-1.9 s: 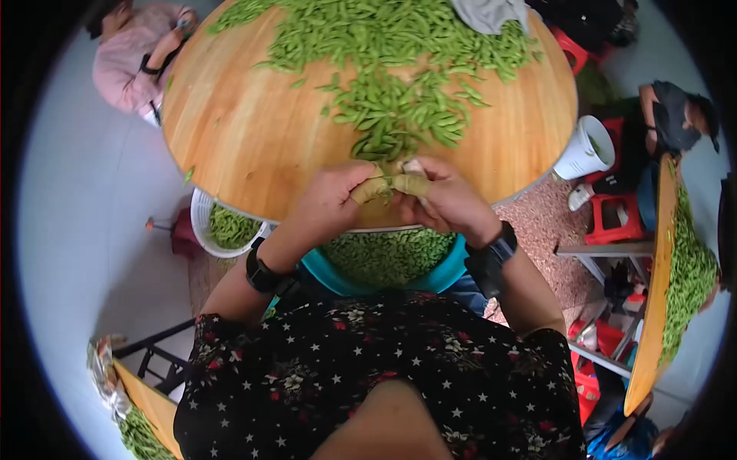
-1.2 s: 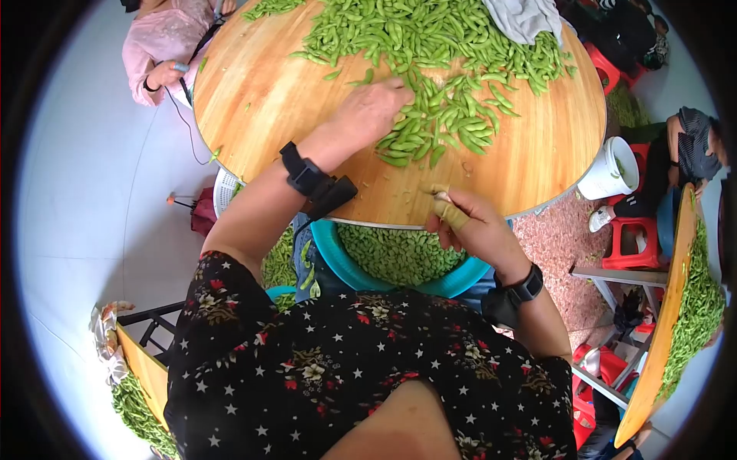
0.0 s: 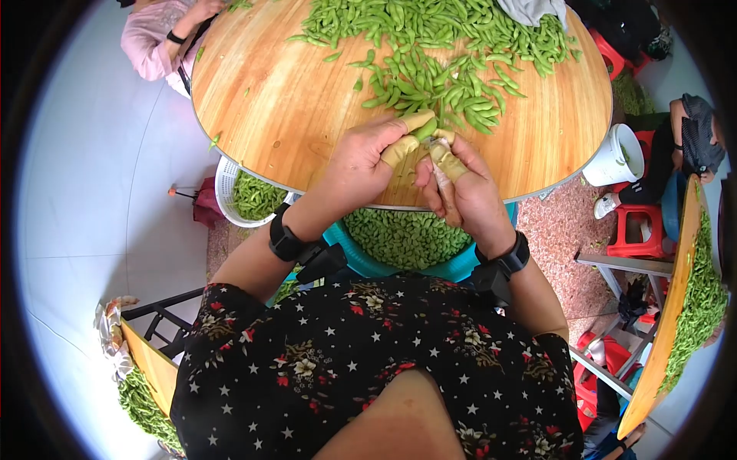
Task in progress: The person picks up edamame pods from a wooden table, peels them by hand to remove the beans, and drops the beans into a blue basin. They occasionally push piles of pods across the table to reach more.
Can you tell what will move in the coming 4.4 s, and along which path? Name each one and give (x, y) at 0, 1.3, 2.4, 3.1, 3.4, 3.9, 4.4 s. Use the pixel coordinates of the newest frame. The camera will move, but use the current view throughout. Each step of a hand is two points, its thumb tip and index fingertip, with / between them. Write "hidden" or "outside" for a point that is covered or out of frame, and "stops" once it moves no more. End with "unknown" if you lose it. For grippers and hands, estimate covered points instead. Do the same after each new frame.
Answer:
small knife with taped wooden handle: (443, 178) (450, 215) (424, 236) (444, 175) (442, 184) (447, 208) (446, 180)
green edamame pod: (425, 129) (434, 172) hidden hidden hidden hidden hidden
green edamame pod: hidden hidden hidden (420, 160) (419, 172) (419, 199) (431, 175)
left hand: (410, 141)/(428, 118) (418, 180)/(412, 176) (327, 170)/(329, 159) (406, 163)/(417, 150) (399, 175)/(402, 166) (393, 205)/(398, 200) (400, 195)/(408, 189)
right hand: (439, 146)/(423, 145) (438, 180)/(422, 182) (420, 246)/(416, 237) (440, 178)/(430, 161) (438, 189)/(437, 185) (434, 200)/(429, 209) (430, 182)/(430, 188)

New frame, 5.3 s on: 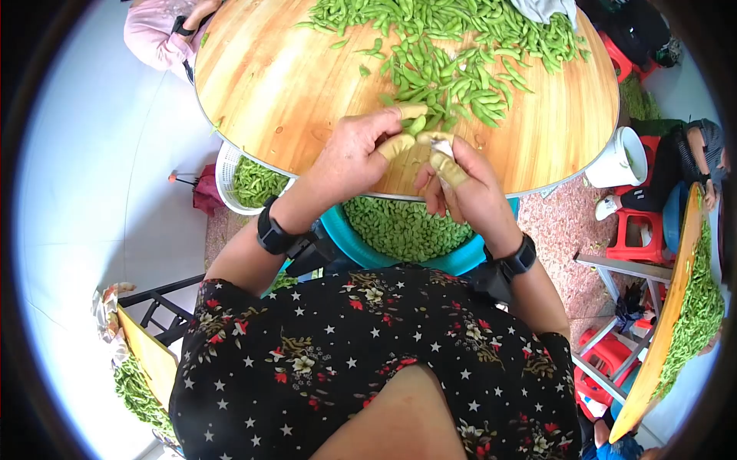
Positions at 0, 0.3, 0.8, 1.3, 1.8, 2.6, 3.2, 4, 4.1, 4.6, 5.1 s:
small knife with taped wooden handle: (446, 172) (448, 179) (455, 201) (453, 208) (447, 211) (461, 178) (436, 232) (450, 186) (450, 188) (457, 206) (463, 181)
green edamame pod: (416, 125) (423, 134) (424, 163) (429, 168) (427, 174) (424, 178) hidden hidden hidden hidden hidden
green edamame pod: hidden hidden hidden hidden hidden hidden hidden (429, 139) (432, 144) (430, 166) (431, 174)
left hand: (404, 139)/(410, 124) (412, 149)/(428, 122) (406, 160)/(427, 158) (411, 172)/(428, 159) (408, 176)/(412, 174) (415, 184)/(415, 178) (345, 146)/(347, 135) (418, 152)/(435, 122) (421, 152)/(442, 118) (418, 176)/(428, 160) (413, 179)/(417, 173)
right hand: (437, 152)/(422, 149) (439, 150)/(424, 141) (442, 170)/(425, 165) (439, 175)/(419, 169) (432, 186)/(425, 188) (434, 183)/(438, 182) (422, 235)/(425, 240) (443, 160)/(428, 154) (442, 164)/(428, 157) (444, 170)/(429, 176) (441, 181)/(440, 184)

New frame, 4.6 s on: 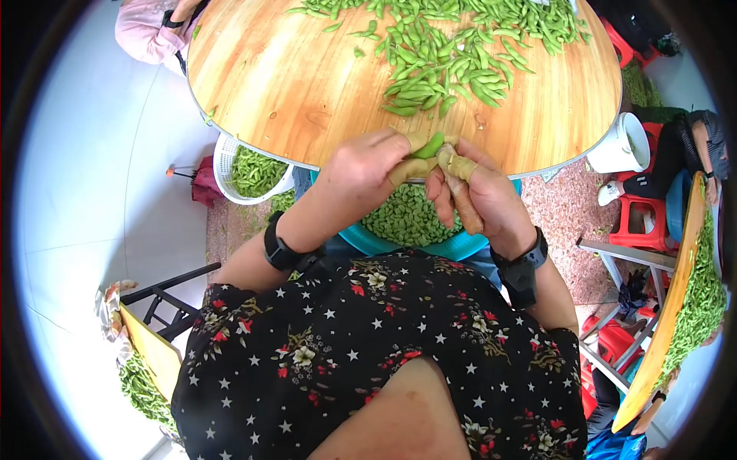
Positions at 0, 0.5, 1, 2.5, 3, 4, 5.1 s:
small knife with taped wooden handle: (458, 187) (463, 161) (475, 161) (454, 160) (435, 212) (460, 151) (441, 120)
green edamame pod: (428, 146) (431, 154) (441, 164) (424, 174) hidden hidden hidden
left hand: (416, 157)/(426, 140) (411, 159)/(416, 153) (416, 183)/(412, 173) (395, 196)/(405, 192) (321, 166)/(322, 138) (424, 62)/(434, 54) (410, 94)/(426, 78)
right hand: (443, 149)/(428, 157) (441, 161)/(440, 165) (448, 168)/(452, 151) (431, 165)/(425, 164) (429, 219)/(428, 221) (455, 152)/(434, 145) (438, 117)/(430, 95)

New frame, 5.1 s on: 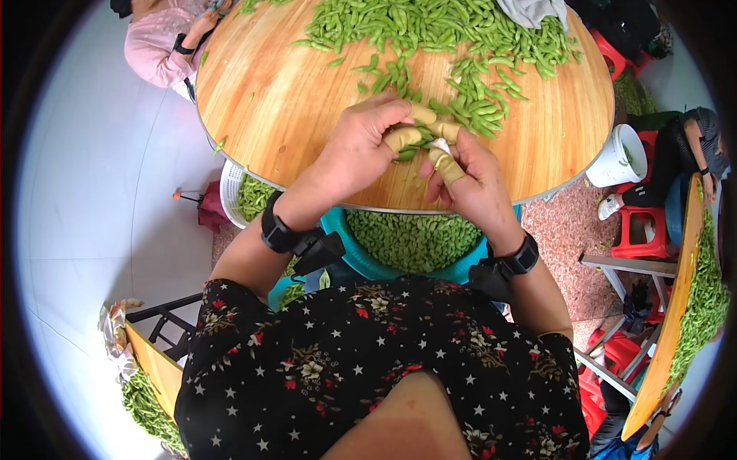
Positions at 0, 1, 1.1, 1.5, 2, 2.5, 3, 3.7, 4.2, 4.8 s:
small knife with taped wooden handle: (441, 155) (460, 202) (452, 194) (464, 187) (458, 182) (466, 179) (435, 223) (449, 187) (442, 179) (459, 201)
green edamame pod: (421, 135) (429, 187) (425, 180) (438, 160) (436, 164) (427, 174) hidden hidden hidden hidden
green edamame pod: hidden hidden hidden hidden hidden hidden hidden hidden (424, 140) (438, 162)
left hand: (411, 131)/(426, 116) (389, 192)/(413, 183) (385, 189)/(414, 175) (402, 177)/(418, 161) (402, 178)/(418, 163) (422, 183)/(421, 175) (382, 248)/(366, 244) (366, 69)/(363, 57) (409, 152)/(425, 127) (426, 171)/(436, 145)
right hand: (438, 152)/(431, 131) (444, 174)/(431, 181) (437, 174)/(423, 177) (450, 164)/(439, 152) (443, 164)/(434, 148) (446, 177)/(448, 167) (417, 237)/(426, 240) (442, 187)/(426, 188) (435, 158)/(422, 144) (450, 166)/(430, 158)

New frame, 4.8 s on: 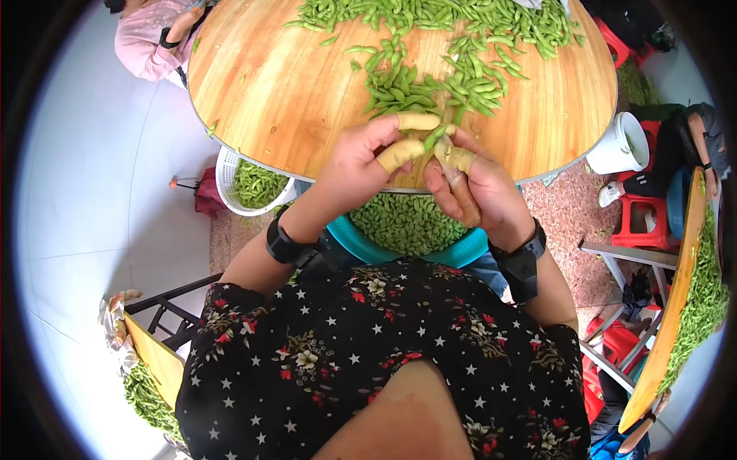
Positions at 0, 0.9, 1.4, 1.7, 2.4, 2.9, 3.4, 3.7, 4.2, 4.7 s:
small knife with taped wooden handle: (455, 179) (449, 168) (468, 176) (466, 187) (464, 186) (447, 164) (432, 197) (452, 159) (452, 162) (457, 186)
green edamame pod: (433, 138) (428, 153) (445, 177) (437, 184) (432, 177) (422, 171) hidden hidden hidden hidden
green edamame pod: hidden hidden hidden hidden hidden hidden hidden hidden (436, 119) (443, 149)
left hand: (419, 147)/(430, 121) (413, 150)/(421, 148) (423, 180)/(426, 160) (424, 186)/(426, 169) (421, 179)/(418, 176) (405, 186)/(410, 173) (369, 36)/(380, 30) (385, 50)/(391, 39) (421, 137)/(440, 99) (431, 171)/(450, 128)
right hand: (445, 142)/(424, 134) (434, 171)/(425, 165) (446, 181)/(442, 170) (446, 198)/(442, 190) (440, 177)/(435, 177) (424, 179)/(427, 168) (423, 200)/(417, 208) (442, 163)/(423, 159) (446, 141)/(428, 130) (446, 160)/(429, 152)

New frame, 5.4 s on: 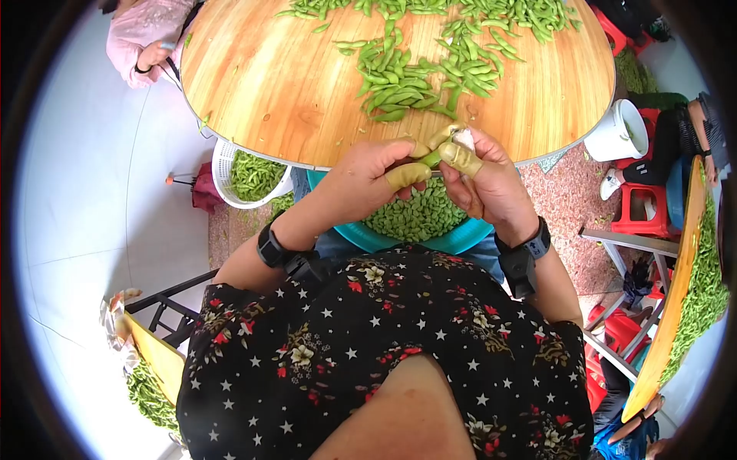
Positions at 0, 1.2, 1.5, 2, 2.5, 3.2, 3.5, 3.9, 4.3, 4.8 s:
small knife with taped wooden handle: (463, 147) (468, 166) (474, 163) (462, 171) (464, 176) (461, 184) (469, 170) (460, 179) (460, 159) (469, 162)
green edamame pod: (431, 159) (430, 168) (449, 134) (438, 139) (429, 148) (436, 150) (450, 141) (422, 154) (428, 153) (424, 145)
left hand: (424, 171)/(426, 168) (425, 176)/(423, 170) (438, 161)/(431, 155) (433, 177)/(412, 173) (434, 193)/(411, 182) (428, 193)/(405, 179) (436, 166)/(412, 163) (425, 184)/(403, 180) (421, 179)/(415, 164) (415, 158)/(404, 158)
right hand: (446, 144)/(439, 144) (442, 168)/(442, 163) (450, 147)/(448, 143) (443, 146)/(435, 149) (447, 149)/(428, 157) (436, 163)/(424, 164) (448, 149)/(434, 132) (439, 155)/(425, 157) (432, 162)/(425, 163) (439, 165)/(446, 156)

